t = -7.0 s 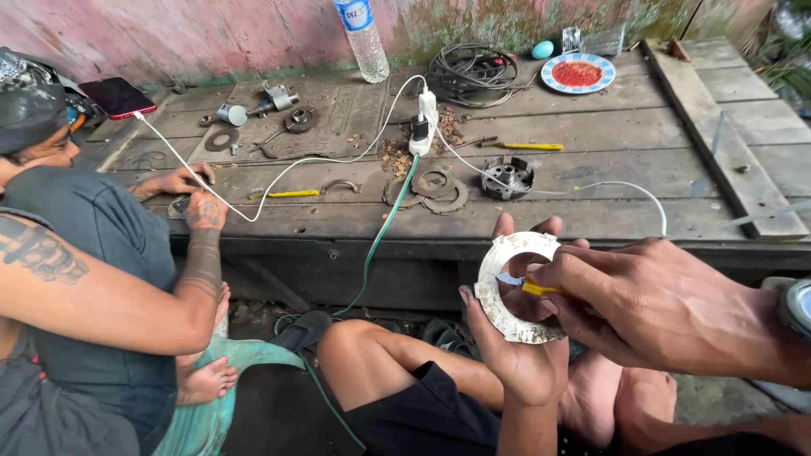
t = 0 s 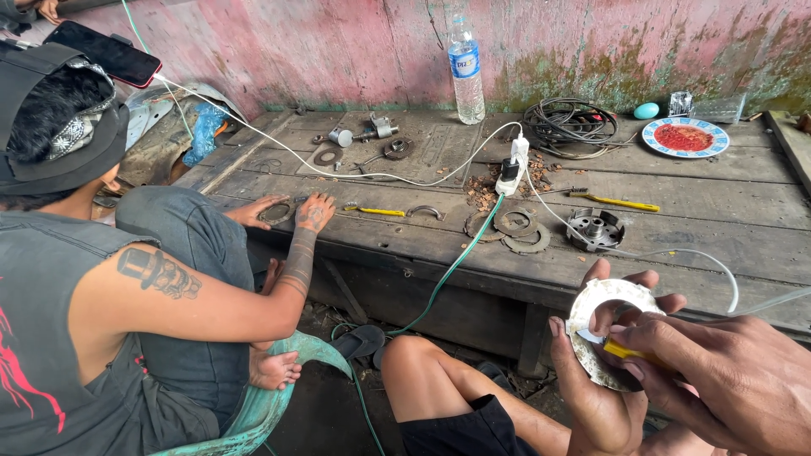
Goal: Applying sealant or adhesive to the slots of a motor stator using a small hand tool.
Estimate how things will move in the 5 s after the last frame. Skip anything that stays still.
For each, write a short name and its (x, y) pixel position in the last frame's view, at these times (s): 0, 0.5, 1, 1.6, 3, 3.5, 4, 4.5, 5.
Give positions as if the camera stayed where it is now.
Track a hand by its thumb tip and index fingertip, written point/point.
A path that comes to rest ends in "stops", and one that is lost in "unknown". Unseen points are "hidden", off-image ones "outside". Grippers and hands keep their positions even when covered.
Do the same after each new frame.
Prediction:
yellow-handled blade tool: (626, 352) (629, 353) (638, 361) (643, 360) (640, 359) stops
right hand: (636, 373)/(604, 332) (638, 373)/(605, 332) (648, 381)/(621, 344) (652, 379)/(621, 335) (647, 379)/(620, 338) (647, 377)/(619, 338) (640, 372)/(616, 334) (640, 368)/(615, 337) (646, 371)/(623, 334)

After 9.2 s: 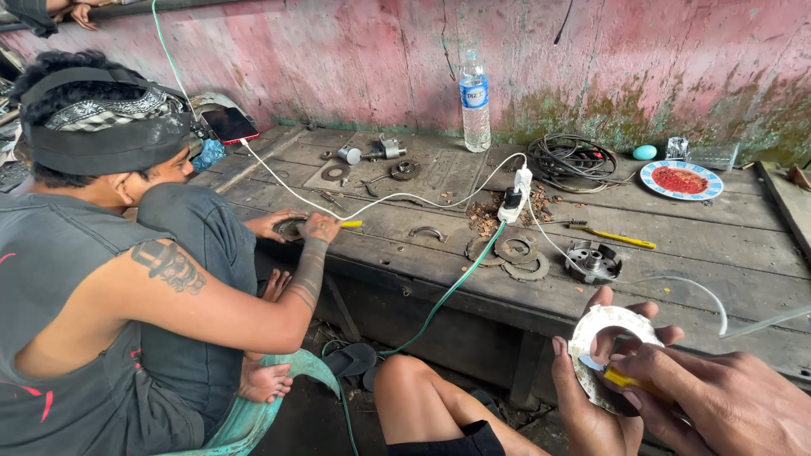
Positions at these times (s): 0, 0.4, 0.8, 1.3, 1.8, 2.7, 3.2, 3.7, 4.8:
yellow-handled blade tool: (627, 380) (628, 382) (630, 376) (630, 381) (630, 388) (629, 385) (629, 377) (629, 374) (612, 395)
right hand: (637, 399)/(611, 358) (636, 399)/(611, 358) (638, 395)/(618, 358) (639, 398)/(612, 353) (639, 400)/(613, 362) (638, 399)/(612, 362) (635, 399)/(615, 358) (638, 397)/(616, 352) (618, 402)/(606, 373)

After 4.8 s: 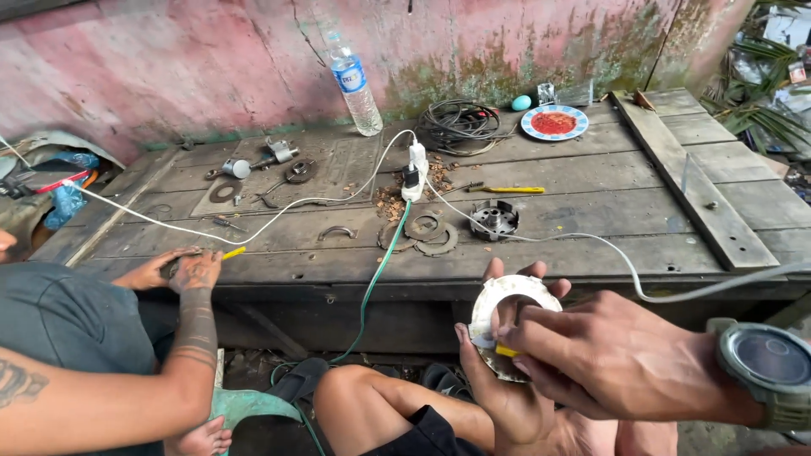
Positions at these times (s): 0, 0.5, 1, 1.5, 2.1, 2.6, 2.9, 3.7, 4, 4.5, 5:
silver metal clutch ring plate: (516, 327) (518, 331) (515, 325) (508, 335) (560, 324) (561, 312) (558, 314) (544, 348) (541, 333) (535, 337) (535, 343)
yellow-handled blade tool: (516, 353) (524, 326) (521, 332) (522, 327) (551, 316) (554, 309) (568, 320) (555, 364) (557, 348) (545, 355) (547, 354)
left hand: (462, 331)/(496, 268) (459, 333)/(494, 269) (427, 335)/(463, 275) (223, 256)/(223, 258) (226, 240)/(223, 253) (243, 244)/(245, 235) (223, 230)/(236, 199) (499, 344)/(529, 298) (499, 324)/(527, 284) (498, 326)/(525, 292) (499, 331)/(525, 298)
right hand: (521, 359)/(507, 334) (520, 361)/(508, 334) (523, 347)/(515, 325) (530, 338)/(511, 316) (560, 331)/(538, 302) (560, 326)/(540, 298) (573, 334)/(554, 314) (546, 377)/(558, 368) (547, 356)/(547, 346) (541, 361)/(539, 350) (542, 362)/(540, 352)

